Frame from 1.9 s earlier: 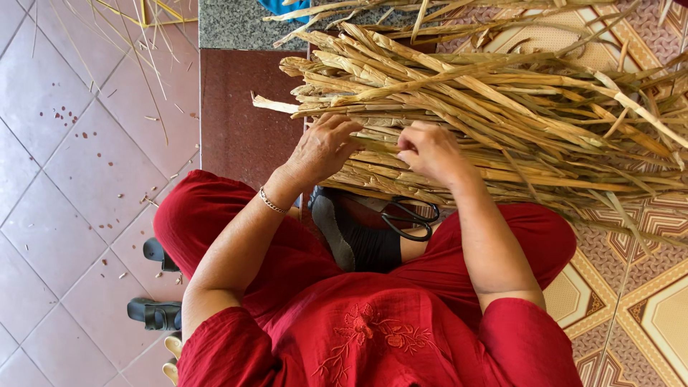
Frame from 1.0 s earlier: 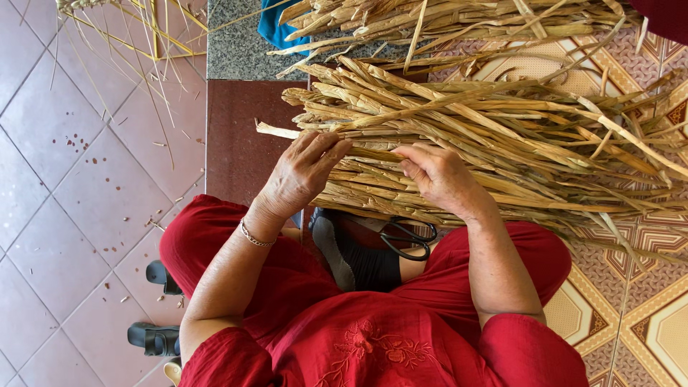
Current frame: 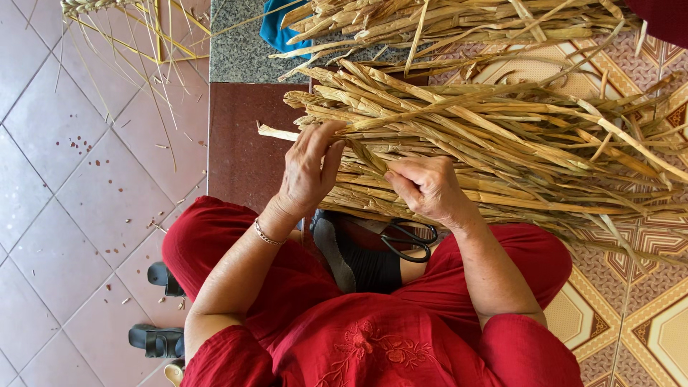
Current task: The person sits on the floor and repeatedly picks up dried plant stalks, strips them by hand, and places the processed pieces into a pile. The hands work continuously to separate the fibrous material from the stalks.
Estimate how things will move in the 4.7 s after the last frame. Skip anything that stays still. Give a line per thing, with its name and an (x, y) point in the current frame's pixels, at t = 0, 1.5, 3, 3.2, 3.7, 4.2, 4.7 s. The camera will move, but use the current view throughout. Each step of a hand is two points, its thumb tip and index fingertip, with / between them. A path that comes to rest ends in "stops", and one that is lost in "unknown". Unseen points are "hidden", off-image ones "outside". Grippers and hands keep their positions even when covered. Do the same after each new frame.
dried plant stalk: (414, 185) (417, 169) (457, 153) (455, 160) (434, 163) (416, 159) (412, 165)
left hand: (340, 144)/(341, 131) (366, 177)/(367, 179) (308, 138)/(320, 107) (369, 166)/(371, 126) (353, 152)/(361, 136) (365, 172)/(368, 177) (360, 157)/(360, 146)
right hand: (389, 173)/(389, 168) (404, 162)/(397, 156) (437, 155)/(440, 145) (422, 158)/(427, 153) (407, 167)/(404, 152) (413, 154)/(408, 154) (399, 166)/(396, 159)

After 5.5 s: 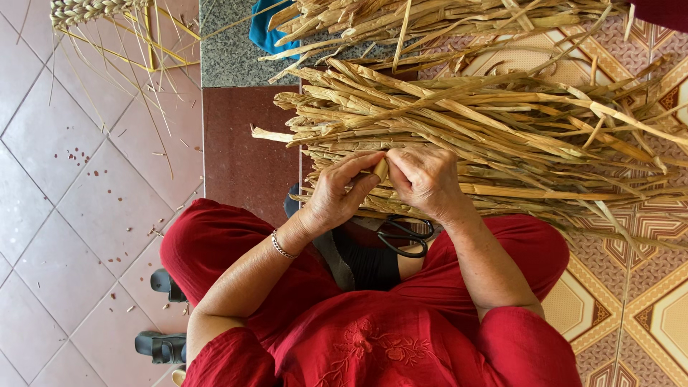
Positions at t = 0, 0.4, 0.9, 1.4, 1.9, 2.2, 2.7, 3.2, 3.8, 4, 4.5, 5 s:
dried plant stalk: (383, 166) (380, 162) (463, 134) (486, 99) stops
dried plant stalk: hidden hidden hidden hidden hidden (435, 165) (440, 165) (433, 173) (431, 166) (424, 177) (420, 172) (415, 174)
left hand: (377, 179)/(381, 153) (375, 169)/(372, 161) (356, 138)/(346, 128) (372, 135)/(377, 95) (359, 173)/(363, 145) (347, 157)/(344, 153) (333, 149)/(334, 141) (326, 149)/(339, 136) (347, 163)/(348, 164) (344, 151)/(342, 140) (362, 179)/(362, 187) (371, 179)/(377, 158)
right hand: (389, 156)/(387, 153) (386, 163)/(381, 161) (493, 144)/(502, 139) (419, 166)/(421, 167) (407, 183)/(407, 179) (405, 172)/(400, 157) (403, 165)/(395, 152) (390, 168)/(386, 159) (389, 159)/(386, 149) (385, 169)/(381, 160) (392, 161)/(389, 158) (389, 163)/(384, 157)

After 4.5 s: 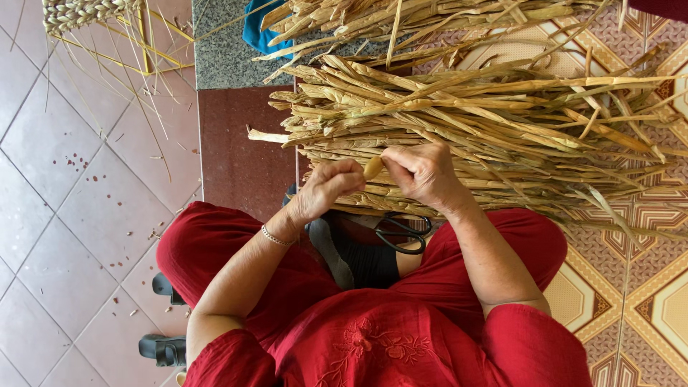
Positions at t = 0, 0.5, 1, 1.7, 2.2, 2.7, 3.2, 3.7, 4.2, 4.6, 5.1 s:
dried plant stalk: (414, 167) (409, 169) (407, 170) (441, 138) (423, 151) (408, 161) (404, 159) (380, 164) (377, 166) (443, 156) (433, 151)
left hand: (357, 176)/(357, 184) (365, 175)/(371, 154) (367, 170)/(368, 162) (352, 164)/(359, 137) (347, 161)/(350, 151) (345, 153)/(345, 142) (354, 161)/(352, 158) (369, 178)/(366, 160) (368, 171)/(366, 160) (333, 149)/(341, 142) (319, 154)/(332, 116)
right hand: (385, 157)/(382, 154) (382, 159)/(377, 153) (380, 163)/(377, 163) (391, 161)/(388, 138) (392, 159)/(389, 155) (381, 160)/(380, 155) (391, 154)/(383, 150) (391, 158)/(382, 152) (383, 163)/(376, 161) (375, 165)/(376, 133) (402, 157)/(401, 149)

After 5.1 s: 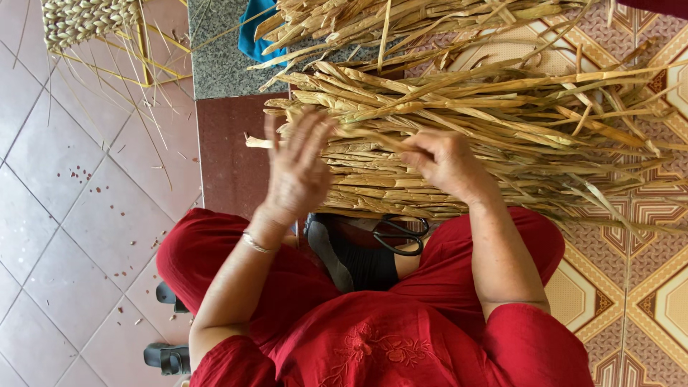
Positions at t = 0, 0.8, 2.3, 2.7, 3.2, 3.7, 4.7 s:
dried plant stalk: (430, 153) (402, 157) (377, 165) (378, 166) (375, 166) (465, 132) (468, 120)
left hand: (317, 159)/(329, 121) (337, 155)/(336, 145) (364, 181)/(369, 153) (375, 180)/(373, 155) (370, 165)/(369, 160) (342, 146)/(338, 137) (349, 174)/(351, 152)
right hand: (399, 160)/(398, 152) (395, 163)/(395, 154) (385, 158)/(381, 152) (384, 159)/(381, 155) (378, 159)/(378, 159) (487, 131)/(501, 130) (410, 179)/(407, 182)

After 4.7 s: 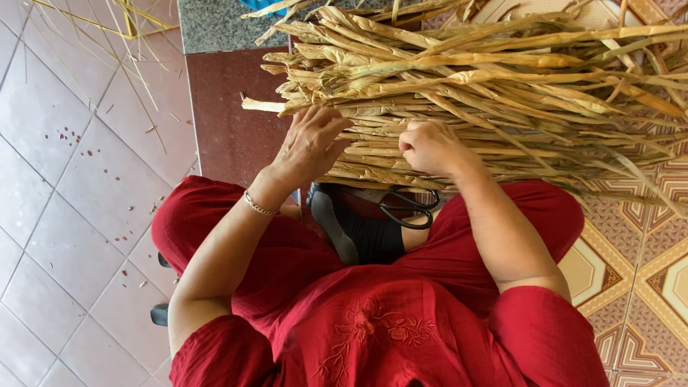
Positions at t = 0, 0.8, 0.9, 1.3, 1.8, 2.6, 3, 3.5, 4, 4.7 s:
dried plant stalk: hidden (433, 147) (433, 137) (428, 130) (422, 140) (405, 147) (399, 148) (428, 129) (415, 140) (385, 133)
left hand: (347, 142)/(350, 118) (329, 121)/(332, 112) (332, 123)/(335, 118) (339, 129)/(340, 130) (344, 133)/(342, 127) (377, 158)/(378, 128) (372, 148)/(373, 137) (310, 135)/(327, 117) (353, 135)/(359, 115) (354, 153)/(356, 156)
right hand: (412, 149)/(408, 152) (393, 141)/(386, 137) (399, 131)/(392, 127) (384, 131)/(382, 119) (390, 137)/(385, 138) (383, 137)/(381, 128) (380, 143)/(382, 140) (402, 142)/(402, 113) (394, 146)/(388, 126) (390, 131)/(388, 127)

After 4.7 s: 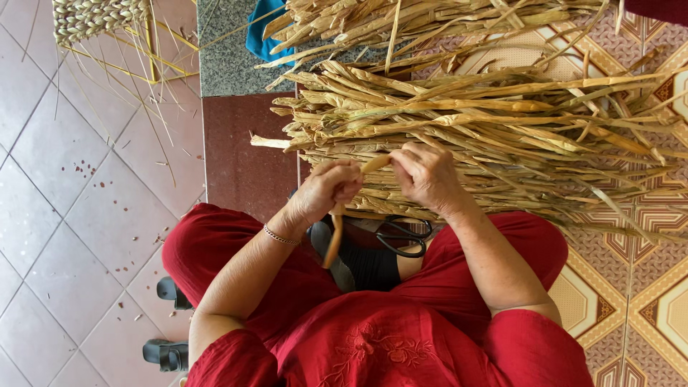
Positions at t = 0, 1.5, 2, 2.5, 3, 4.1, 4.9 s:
dried plant stalk: (387, 160) (381, 174) (379, 163) (457, 137) (471, 110) (458, 98) (458, 98)
left hand: (358, 179)/(361, 182) (377, 181)/(377, 168) (363, 164)/(360, 159) (346, 171)/(335, 162) (361, 136)/(351, 117) (340, 177)/(340, 146) (311, 136)/(316, 128)
right hand: (392, 159)/(390, 155) (383, 171)/(383, 164) (389, 163)/(392, 160) (469, 131)/(481, 136) (481, 113)/(484, 122) (408, 170)/(399, 158) (380, 159)/(373, 153)

